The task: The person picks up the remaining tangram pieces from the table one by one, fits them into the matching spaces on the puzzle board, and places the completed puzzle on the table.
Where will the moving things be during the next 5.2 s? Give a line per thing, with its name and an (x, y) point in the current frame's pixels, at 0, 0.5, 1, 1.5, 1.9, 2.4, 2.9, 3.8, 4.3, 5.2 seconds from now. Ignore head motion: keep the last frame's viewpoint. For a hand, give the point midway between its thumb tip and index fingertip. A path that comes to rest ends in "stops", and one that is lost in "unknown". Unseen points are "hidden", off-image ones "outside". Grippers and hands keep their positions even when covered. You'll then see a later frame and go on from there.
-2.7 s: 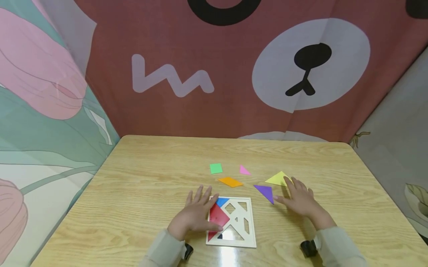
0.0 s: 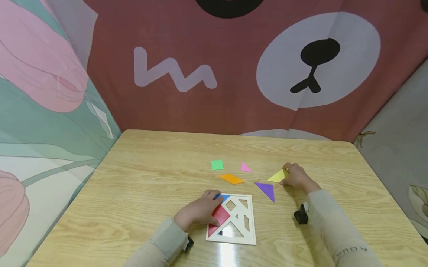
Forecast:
large yellow tangram triangle: (279, 177) (280, 176) (285, 179) (288, 181) (289, 183) (291, 185) (286, 184) (271, 188) (268, 190) (260, 195)
right hand: (283, 176) (287, 177) (291, 177) (295, 178) (298, 178) (300, 180) (295, 179) (280, 181) (276, 183) (268, 188)

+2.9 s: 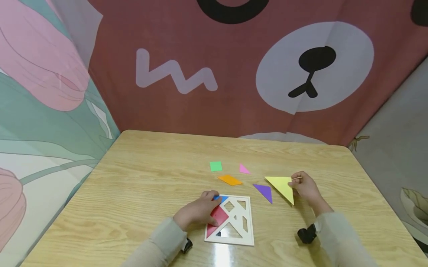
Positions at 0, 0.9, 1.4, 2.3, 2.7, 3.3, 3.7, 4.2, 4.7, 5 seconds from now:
large yellow tangram triangle: (284, 185) (269, 189) (265, 190) (258, 195) (254, 199) (250, 204) (248, 208) (246, 210) (242, 215) (240, 218)
right hand: (292, 181) (278, 182) (273, 184) (266, 189) (262, 192) (257, 196) (254, 199) (252, 202) (248, 206) (246, 209)

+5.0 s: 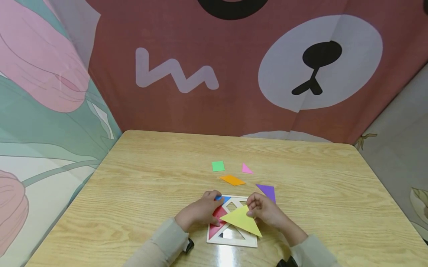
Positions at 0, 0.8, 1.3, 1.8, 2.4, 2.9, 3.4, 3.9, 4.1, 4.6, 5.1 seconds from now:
large yellow tangram triangle: (243, 220) (241, 223) (241, 225) (240, 228) (239, 230) (238, 231) (237, 233) (235, 233) stops
right hand: (249, 210) (246, 214) (246, 215) (244, 217) (243, 220) (242, 221) (240, 222) (238, 223) (237, 223) stops

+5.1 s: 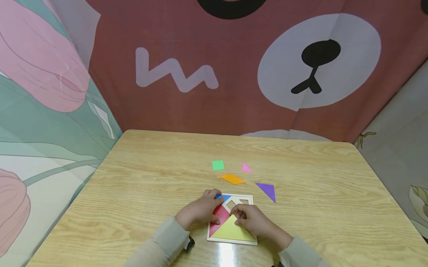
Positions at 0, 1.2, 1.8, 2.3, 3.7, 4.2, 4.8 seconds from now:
right hand: (235, 220) (233, 224) (232, 224) (232, 225) (234, 224) (235, 215) (237, 206)

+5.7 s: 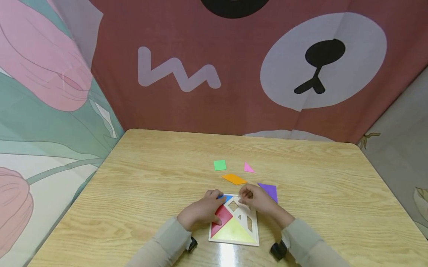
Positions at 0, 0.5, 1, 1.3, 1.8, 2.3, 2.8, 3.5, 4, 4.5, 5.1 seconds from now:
right hand: (241, 198) (239, 194) (238, 191) (238, 189) (237, 185) (235, 181) (233, 179) (234, 179) (235, 182) stops

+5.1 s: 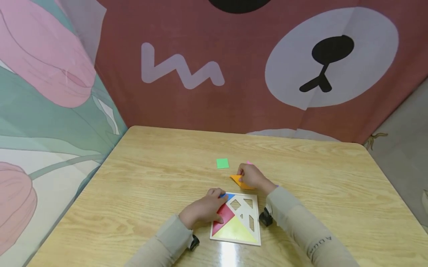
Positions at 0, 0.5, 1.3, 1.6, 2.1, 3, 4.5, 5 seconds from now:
orange tangram parallelogram: (241, 182) (242, 181) (243, 181) (244, 181) (244, 182) (248, 186) (248, 192) (248, 194)

